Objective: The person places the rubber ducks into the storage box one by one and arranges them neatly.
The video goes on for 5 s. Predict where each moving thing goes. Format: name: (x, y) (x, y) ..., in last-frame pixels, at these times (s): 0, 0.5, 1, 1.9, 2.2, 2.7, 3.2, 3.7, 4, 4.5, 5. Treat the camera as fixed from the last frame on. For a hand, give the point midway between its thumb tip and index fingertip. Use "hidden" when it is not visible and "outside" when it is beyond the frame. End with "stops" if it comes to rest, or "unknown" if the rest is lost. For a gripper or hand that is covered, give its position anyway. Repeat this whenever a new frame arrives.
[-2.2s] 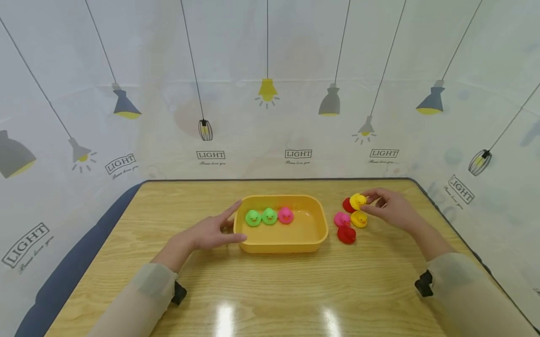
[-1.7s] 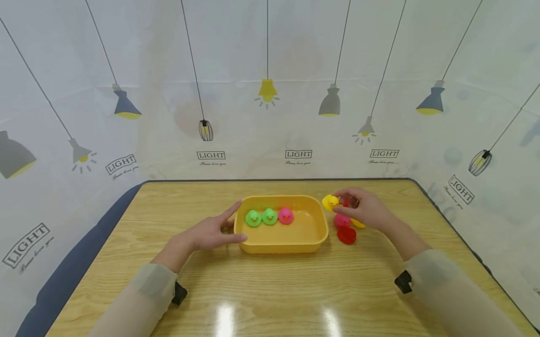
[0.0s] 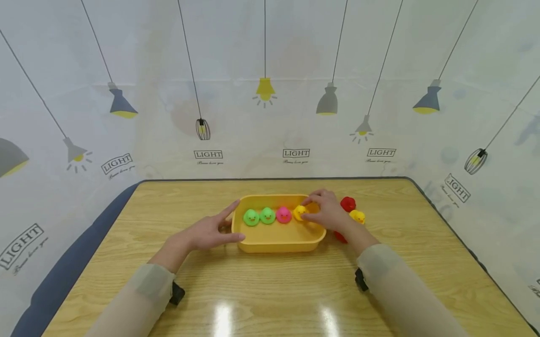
right hand: (300, 210) (300, 211) (300, 211) (300, 210) (300, 208) (314, 203) (339, 205) (349, 213) (350, 220) (346, 229) (343, 234)

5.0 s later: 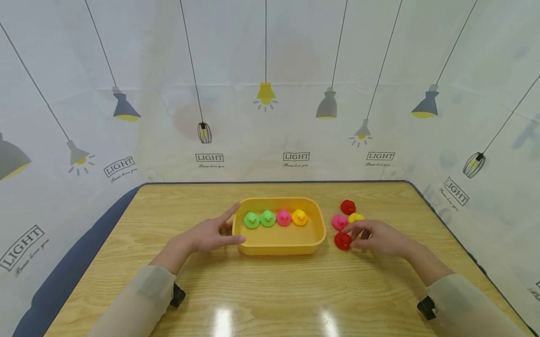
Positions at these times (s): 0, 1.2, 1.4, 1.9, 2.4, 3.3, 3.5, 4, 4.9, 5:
red rubber duck: (343, 241) (341, 234) (339, 227) (326, 222) (302, 221) (263, 228) (258, 228) (254, 232) stops
right hand: (343, 237) (341, 233) (339, 227) (325, 221) (302, 220) (265, 226) (259, 226) (255, 229) stops

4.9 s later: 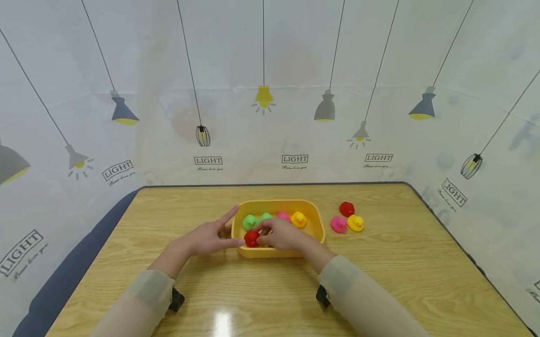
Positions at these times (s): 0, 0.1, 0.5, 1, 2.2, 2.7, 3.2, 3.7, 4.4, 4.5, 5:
right hand: (257, 234) (257, 234) (255, 233) (256, 232) (275, 224) (312, 219) (344, 225) (358, 225) (354, 220) stops

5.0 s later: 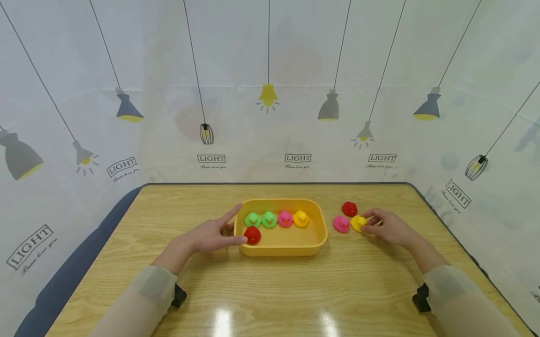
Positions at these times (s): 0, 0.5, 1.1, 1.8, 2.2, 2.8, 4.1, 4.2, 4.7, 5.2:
yellow rubber duck: (358, 223) (355, 220) (340, 215) (306, 221) (289, 224) (271, 227) (271, 235) stops
right hand: (357, 221) (354, 218) (340, 215) (307, 220) (291, 224) (273, 225) (275, 232) stops

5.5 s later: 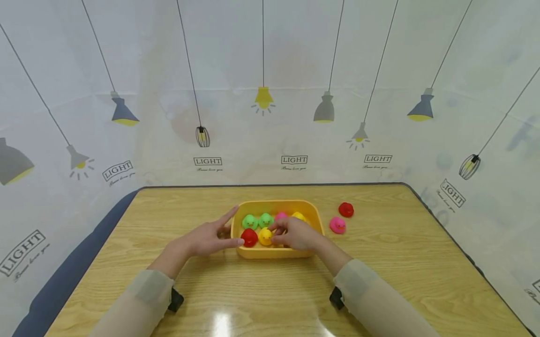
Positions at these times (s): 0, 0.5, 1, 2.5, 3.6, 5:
pink rubber duck: (337, 226) (337, 226) (337, 226) (337, 226) (337, 225) (331, 216)
right hand: (271, 233) (270, 233) (271, 229) (340, 226) (338, 222) (330, 215)

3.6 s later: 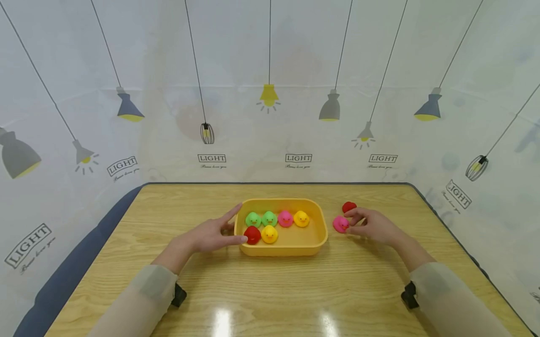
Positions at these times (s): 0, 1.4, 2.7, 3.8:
pink rubber duck: (341, 224) (334, 215) (289, 224) (286, 232)
right hand: (341, 222) (334, 214) (289, 223) (287, 230)

